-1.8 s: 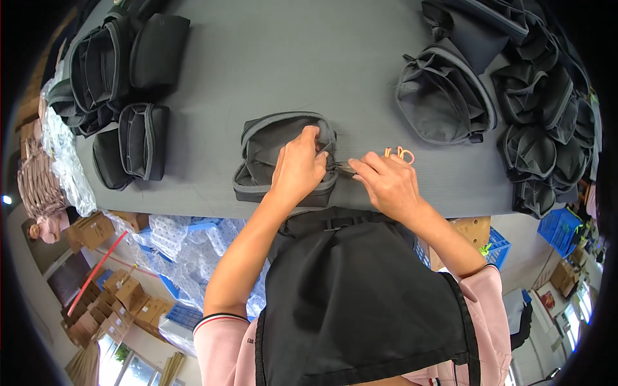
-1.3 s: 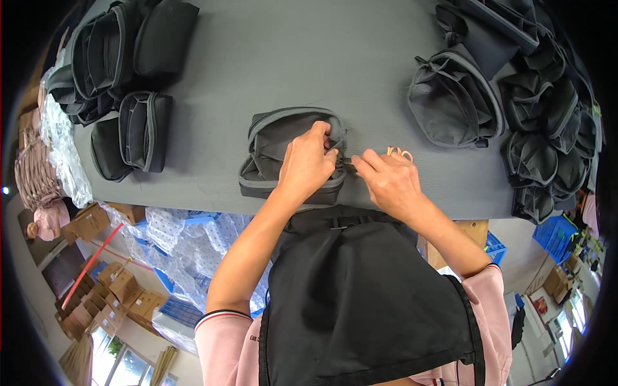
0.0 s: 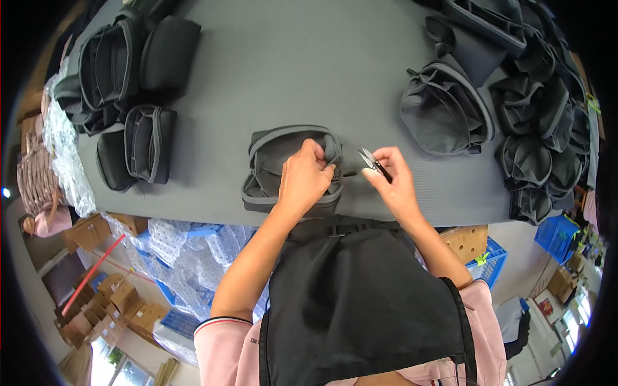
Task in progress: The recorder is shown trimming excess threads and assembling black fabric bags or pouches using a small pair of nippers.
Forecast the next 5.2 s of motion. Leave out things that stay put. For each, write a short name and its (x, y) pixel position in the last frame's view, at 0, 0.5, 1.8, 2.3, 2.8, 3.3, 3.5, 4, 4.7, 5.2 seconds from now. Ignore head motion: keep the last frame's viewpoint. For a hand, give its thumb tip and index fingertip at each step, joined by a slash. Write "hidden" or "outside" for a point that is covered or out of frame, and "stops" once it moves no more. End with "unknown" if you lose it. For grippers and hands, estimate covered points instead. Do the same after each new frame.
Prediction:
small thread nippers with orange loop: (375, 165) (337, 151) (374, 196) (368, 197) (365, 211) (361, 208) (397, 228) (402, 189) (491, 121) (434, 152)
black zip pouch with grey lining: (292, 169) (291, 171) (327, 215) (328, 214) (321, 207) (322, 204) (322, 184) (242, 174) (215, 107) (215, 107)
black zip pouch with grey lining and loop: (445, 109) (445, 109) (445, 109) (445, 109) (445, 109) (445, 109) (445, 109) (445, 109) (446, 104) (307, 131)
left hand: (330, 166)/(318, 158) (337, 175)/(325, 165) (352, 214)/(353, 193) (349, 209)/(349, 193) (335, 192)/(337, 173) (327, 187)/(330, 174) (294, 187)/(312, 166) (227, 170)/(220, 170) (245, 145)/(239, 129) (361, 169)/(334, 155)
right hand: (358, 174)/(368, 162) (332, 156)/(341, 147) (372, 204)/(376, 189) (372, 202)/(373, 190) (368, 216)/(369, 201) (368, 214)/(371, 203) (385, 228)/(389, 212) (384, 192)/(387, 188) (476, 119)/(485, 113) (395, 146)/(397, 141)

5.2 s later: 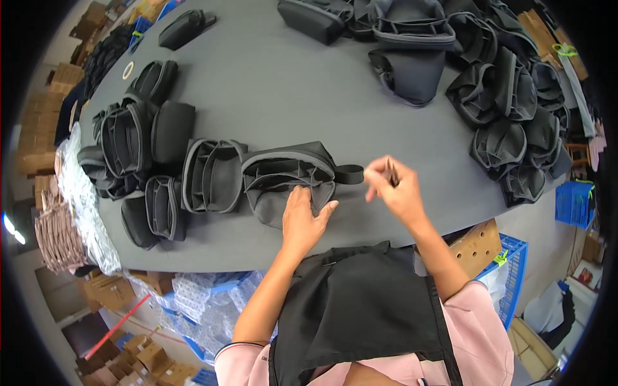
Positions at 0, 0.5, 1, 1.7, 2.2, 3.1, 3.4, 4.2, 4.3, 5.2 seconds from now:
small thread nippers with orange loop: (392, 173) (348, 189) (358, 200) (346, 198) (358, 201) (345, 217) (351, 221) (348, 193) (346, 196) (348, 200)
black zip pouch with grey lining and loop: (290, 183) (286, 194) (286, 189) (289, 190) (289, 190) (294, 189) (294, 189) (301, 188) (298, 190) (304, 221)
left hand: (338, 204)/(314, 198) (318, 194)/(313, 205) (327, 200)/(314, 201) (330, 202)/(318, 199) (328, 199)/(316, 207) (324, 190)/(319, 209) (325, 189)/(319, 207) (321, 192)/(318, 197) (325, 216)/(314, 199) (334, 245)/(332, 235)
right hand: (355, 178)/(360, 173) (328, 201)/(333, 202) (352, 209)/(357, 191) (350, 206)/(348, 190) (353, 207)/(352, 192) (347, 223)/(347, 210) (349, 226)/(350, 212) (342, 205)/(335, 191) (338, 202)/(330, 191) (334, 203)/(338, 196)

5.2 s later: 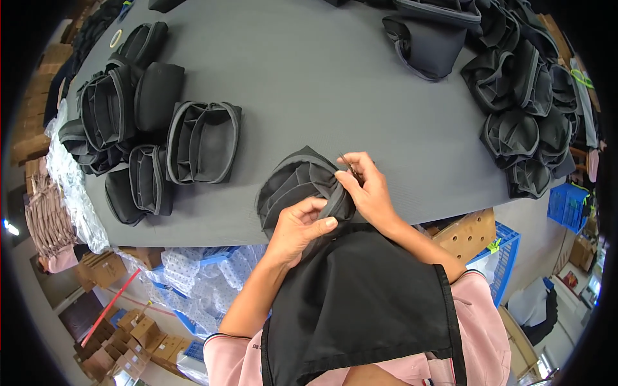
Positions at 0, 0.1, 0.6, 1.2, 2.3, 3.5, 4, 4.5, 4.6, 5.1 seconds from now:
small thread nippers with orange loop: (353, 173) (360, 179) (354, 207) (362, 199) (364, 206) (366, 176) (354, 189) (356, 188) (356, 189) (361, 186)
right hand: (338, 175)/(343, 168) (350, 185)/(356, 170) (360, 215)/(359, 197) (360, 208)/(355, 197) (345, 217)/(356, 189) (360, 182)/(363, 165) (357, 194)/(358, 181) (359, 193)/(360, 181) stops

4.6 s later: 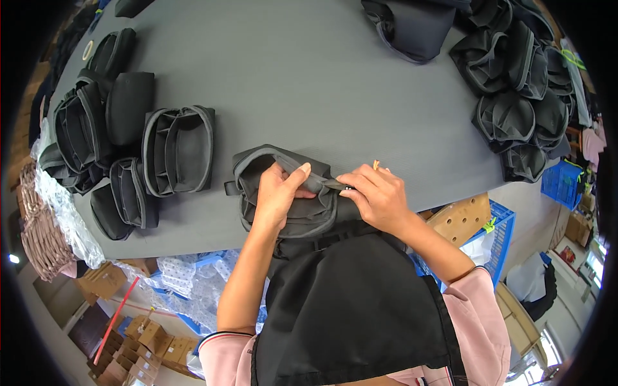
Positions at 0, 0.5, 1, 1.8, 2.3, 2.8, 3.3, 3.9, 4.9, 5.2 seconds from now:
small thread nippers with orange loop: (344, 187) (349, 183) (359, 175) (338, 149) (341, 150) (344, 168) (376, 163) (375, 160) (334, 144) (331, 143)
black zip pouch with grey lining and loop: (285, 193) (286, 191) (285, 190) (277, 175) (281, 175) (284, 175) (292, 177) (289, 182) stops
left hand: (307, 163)/(306, 167) (310, 162)/(309, 166) (310, 156)/(310, 166) (306, 165)/(293, 166) (313, 153)/(303, 159) (316, 154)/(304, 158) (327, 158)/(315, 159) (320, 165)/(311, 160) stops
right hand: (348, 192)/(347, 181) (349, 188)/(348, 177) (347, 183)/(349, 172) (324, 162)/(325, 157) (328, 164)/(329, 159) (347, 173)/(345, 157) (373, 170)/(374, 155) (365, 155)/(359, 164) (318, 156)/(328, 145) (316, 155)/(330, 145)

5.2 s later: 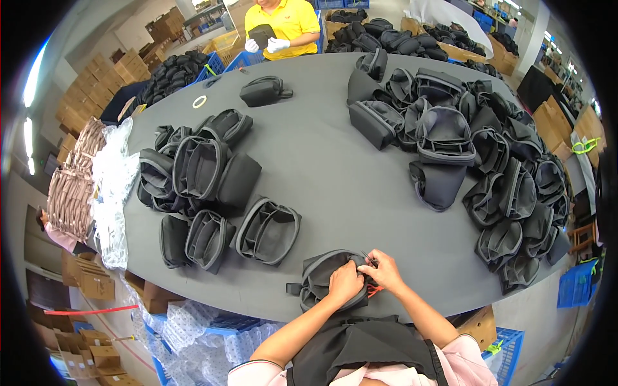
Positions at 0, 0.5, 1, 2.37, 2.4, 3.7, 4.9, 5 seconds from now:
small thread nippers with orange loop: (371, 262) (366, 261) (382, 257) (372, 286) (372, 286) (371, 296) (361, 290) (368, 292)
black zip pouch with grey lining and loop: (333, 280) (334, 281) (336, 279) (346, 298) (346, 298) (346, 291) stops
left hand: (361, 273)/(352, 271) (363, 274)/(359, 271) (375, 277)/(361, 267) (368, 297)/(368, 284) (368, 296)/(368, 284) (351, 279)/(352, 271) (334, 269)/(342, 264) (341, 276)/(346, 265)
right hand: (360, 268)/(370, 263) (366, 265)/(369, 260) (372, 257)/(372, 260) (379, 290)/(377, 280) (379, 290)/(377, 280) (375, 300)/(376, 289) (368, 296)/(366, 284) (369, 295)/(367, 283)

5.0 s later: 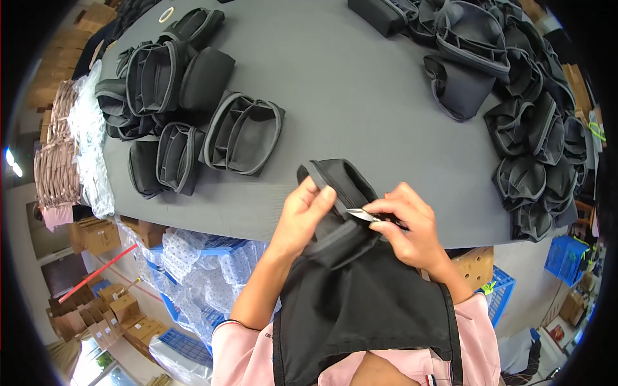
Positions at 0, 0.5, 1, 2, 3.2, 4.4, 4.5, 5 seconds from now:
small thread nippers with orange loop: (371, 216) (396, 184) (392, 187) (391, 181) (428, 142) (478, 101) (496, 80) (504, 41)
black zip pouch with grey lining and loop: (338, 212) (340, 177) (338, 179) (335, 176) (340, 189) (173, 154) (174, 157) (142, 162)
left hand: (334, 192)/(342, 175) (371, 181)/(370, 170) (370, 183)/(369, 168) (367, 175)/(372, 161) (363, 230)/(364, 227) (163, 181)/(154, 173) (170, 182)/(157, 179) (152, 168)/(135, 168)
right hand: (372, 220)/(370, 204) (381, 186)/(389, 181) (379, 189)/(380, 186) (379, 181)/(383, 182) (403, 137)/(402, 144) (472, 92)/(469, 96) (484, 73)/(487, 72) (495, 36)/(500, 34)

